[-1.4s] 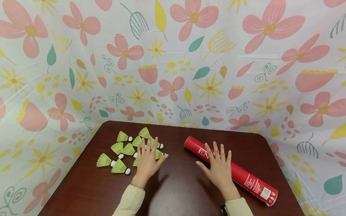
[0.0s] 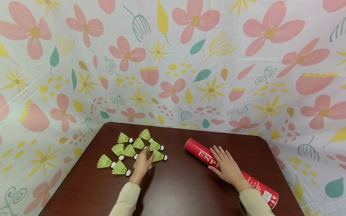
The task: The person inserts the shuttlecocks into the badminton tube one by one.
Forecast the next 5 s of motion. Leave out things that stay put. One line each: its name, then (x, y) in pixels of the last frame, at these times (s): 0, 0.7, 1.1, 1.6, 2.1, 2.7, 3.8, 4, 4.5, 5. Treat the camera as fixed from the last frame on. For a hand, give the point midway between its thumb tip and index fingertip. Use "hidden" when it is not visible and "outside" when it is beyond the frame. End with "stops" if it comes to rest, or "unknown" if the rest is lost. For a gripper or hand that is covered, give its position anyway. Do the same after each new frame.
red badminton tube: (231, 172) (231, 171) (231, 172) (230, 172) (230, 171) (227, 168) (218, 167) stops
yellow shuttlecock: (159, 157) (159, 157) (160, 157) (160, 157) (160, 155) (158, 148) (167, 145) (168, 145) stops
left hand: (158, 150) (160, 155) (160, 156) (161, 157) (160, 156) (159, 150) (168, 146) (170, 147) (173, 150) (174, 153)
right hand: (216, 158) (218, 164) (219, 165) (219, 166) (219, 165) (217, 164) (210, 165) stops

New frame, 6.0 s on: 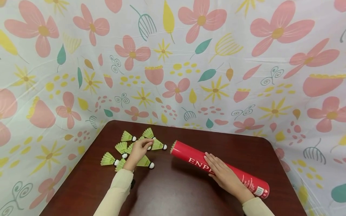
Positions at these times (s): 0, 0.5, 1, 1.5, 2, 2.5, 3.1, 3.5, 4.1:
yellow shuttlecock: (145, 162) (145, 162) (145, 162) (149, 161) (153, 155) (158, 148) (164, 145) (169, 146) (171, 148)
left hand: (159, 142) (144, 153) (146, 158) (149, 157) (152, 152) (157, 147) (164, 144) (170, 146) (174, 148)

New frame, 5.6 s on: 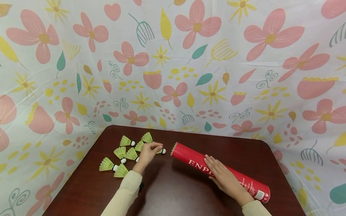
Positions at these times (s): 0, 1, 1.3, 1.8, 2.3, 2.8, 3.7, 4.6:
yellow shuttlecock: (159, 150) (159, 150) (158, 150) (159, 150) (161, 146) (166, 145) (169, 149) (170, 150)
left hand: (168, 146) (158, 149) (159, 150) (159, 149) (160, 146) (165, 145) (172, 150) (174, 152)

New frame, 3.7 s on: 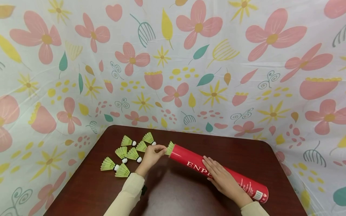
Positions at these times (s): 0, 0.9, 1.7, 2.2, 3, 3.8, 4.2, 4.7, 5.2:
yellow shuttlecock: (123, 172) (123, 172) (123, 172) (123, 172) (123, 172) (128, 171) (132, 166) (144, 155) (158, 150)
left hand: (173, 150) (175, 153) (161, 151) (135, 154) (123, 170) (128, 169) (131, 166) (143, 154) (156, 149)

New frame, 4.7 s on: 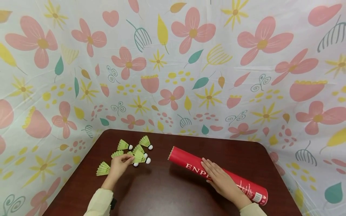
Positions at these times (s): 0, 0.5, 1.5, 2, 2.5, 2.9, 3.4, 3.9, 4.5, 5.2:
yellow shuttlecock: (141, 158) (154, 152) (165, 151) (166, 152) (167, 154) hidden hidden hidden hidden hidden
left hand: (140, 157) (153, 152) (168, 152) (170, 154) (172, 157) (171, 155) (156, 153) (125, 152) (104, 167) (107, 169)

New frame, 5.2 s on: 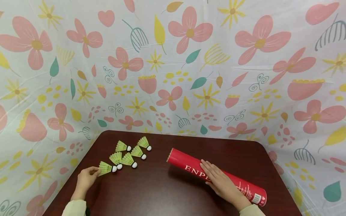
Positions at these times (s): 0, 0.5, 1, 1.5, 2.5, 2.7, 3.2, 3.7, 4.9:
red badminton tube: (217, 176) (215, 176) (214, 176) (213, 176) stops
yellow shuttlecock: (107, 169) (113, 159) (130, 157) (146, 153) (160, 155) (160, 155) (161, 155) (162, 156) hidden
left hand: (105, 171) (111, 162) (129, 157) (145, 154) (164, 156) (163, 156) (164, 157) (167, 159) (146, 149)
right hand: (209, 174) (207, 173) (207, 174) (206, 174) (203, 174) stops

